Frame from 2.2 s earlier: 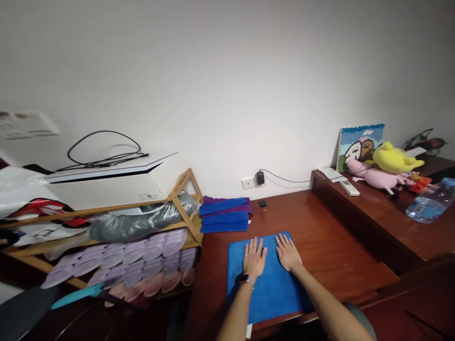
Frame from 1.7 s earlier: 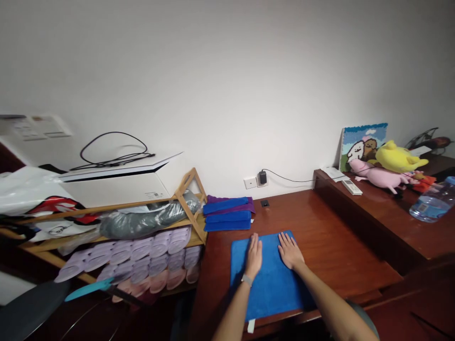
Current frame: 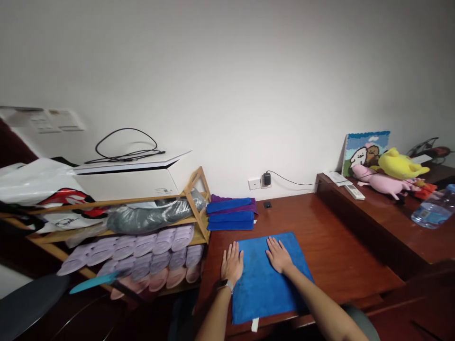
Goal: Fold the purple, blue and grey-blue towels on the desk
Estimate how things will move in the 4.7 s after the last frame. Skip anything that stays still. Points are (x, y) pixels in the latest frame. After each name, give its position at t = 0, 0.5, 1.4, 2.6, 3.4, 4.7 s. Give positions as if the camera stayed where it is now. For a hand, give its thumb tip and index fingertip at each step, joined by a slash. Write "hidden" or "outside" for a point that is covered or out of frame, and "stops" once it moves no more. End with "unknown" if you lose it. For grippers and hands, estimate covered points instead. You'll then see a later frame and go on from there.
left hand: (242, 252)/(240, 243) (243, 251)/(239, 242) (254, 275)/(250, 261) (269, 281)/(262, 264) (267, 279)/(261, 262) (263, 282)/(258, 264)
right hand: (267, 250)/(268, 239) (290, 241)/(292, 232) (286, 265)/(287, 251) (283, 274)/(283, 259) (274, 277)/(278, 260) (283, 275)/(286, 259)

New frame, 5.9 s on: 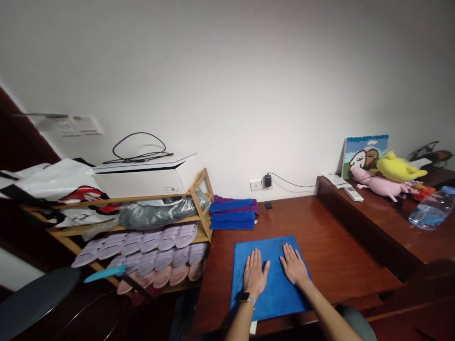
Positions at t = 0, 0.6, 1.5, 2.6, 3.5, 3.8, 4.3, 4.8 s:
grey-blue square towel: (270, 276) (270, 276) (270, 276) (288, 270) (306, 233) (305, 215) (307, 208) (306, 208)
left hand: (268, 261)/(261, 248) (272, 251)/(269, 240) (259, 257)/(252, 244) (221, 258)/(218, 250) stops
right hand: (280, 256)/(283, 244) (272, 248)/(273, 238) (282, 249)/(285, 239) (291, 248)/(291, 237) (294, 245)/(296, 235) (295, 224)/(296, 217) (298, 216)/(300, 210) (242, 235)/(241, 231)

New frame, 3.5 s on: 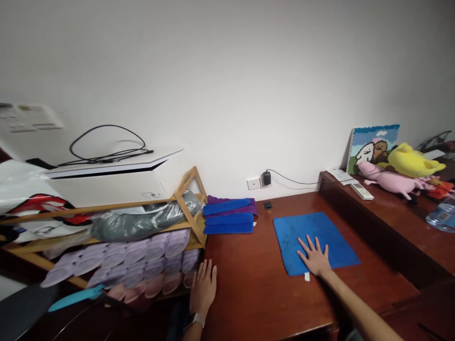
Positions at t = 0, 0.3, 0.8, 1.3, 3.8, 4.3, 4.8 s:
grey-blue square towel: (313, 241) (310, 218) (311, 209) stops
long bright blue towel: (229, 223) (229, 223) (229, 223) (229, 223) (338, 301) (304, 254) (286, 260)
left hand: (214, 270)/(211, 261) (212, 274)/(213, 264) (213, 273)/(211, 262) (215, 272)/(211, 262) (223, 288)/(217, 290) (205, 239)/(198, 240) (207, 300)/(204, 302)
right hand: (298, 251)/(300, 239) (298, 227)/(299, 218) (301, 217)/(302, 210) (240, 242)/(239, 236) outside/(453, 291) (395, 213)/(399, 203) (373, 270)/(370, 261)

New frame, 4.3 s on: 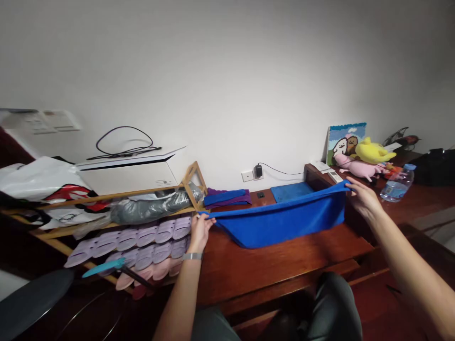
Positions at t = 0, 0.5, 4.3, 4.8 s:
long bright blue towel: (284, 221) (272, 230) (275, 243) (275, 243)
left hand: (208, 214)/(203, 216) (211, 260)/(209, 263) unknown
right hand: (343, 184)/(347, 178) (335, 231)/(335, 225) unknown

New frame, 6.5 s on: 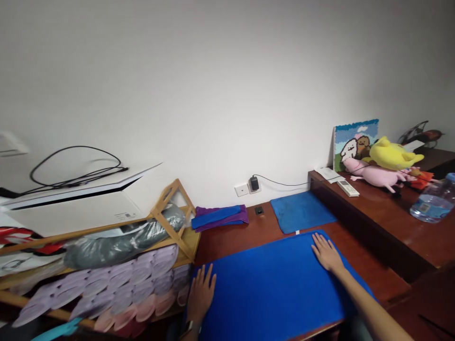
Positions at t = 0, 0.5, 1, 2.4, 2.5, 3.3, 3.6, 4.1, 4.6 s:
left hand: (215, 277)/(213, 265) (242, 267)/(243, 254) (216, 274)/(214, 261) (213, 279)/(211, 265) (213, 279)/(211, 265) (213, 278)/(211, 264) (222, 278)/(220, 264) (221, 320)/(221, 298) (208, 327)/(208, 304)
right hand: (312, 248)/(310, 238) (274, 253)/(270, 242) (316, 243)/(316, 232) (311, 243)/(313, 232) (280, 252)/(279, 238) (322, 240)/(325, 230) (301, 251)/(302, 238) (290, 291)/(289, 271) (312, 281)/(313, 263)

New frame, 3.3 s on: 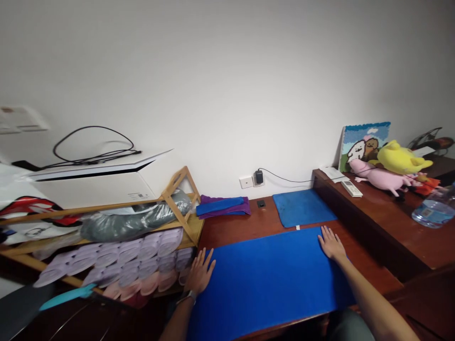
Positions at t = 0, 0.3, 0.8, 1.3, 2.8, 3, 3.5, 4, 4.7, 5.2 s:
long bright blue towel: (274, 278) (274, 278) (274, 278) (274, 278) (274, 278) (274, 278) (274, 278) (277, 277) (248, 293) (234, 295)
left hand: (213, 260)/(212, 248) (223, 261)/(221, 248) (221, 297)/(221, 278) (209, 301)/(209, 283) (214, 263)/(212, 250) (213, 262)/(212, 252) (348, 292)/(343, 283) (360, 300)/(363, 295) (215, 333)/(217, 321) unknown
right hand: (320, 235)/(323, 226) (299, 243)/(300, 231) (286, 277)/(286, 260) (307, 271)/(309, 255) (319, 234)/(321, 225) (319, 232)/(319, 224) (323, 225)/(322, 227) (328, 225)/(326, 226) (232, 230)/(229, 230) (199, 263)/(197, 266)

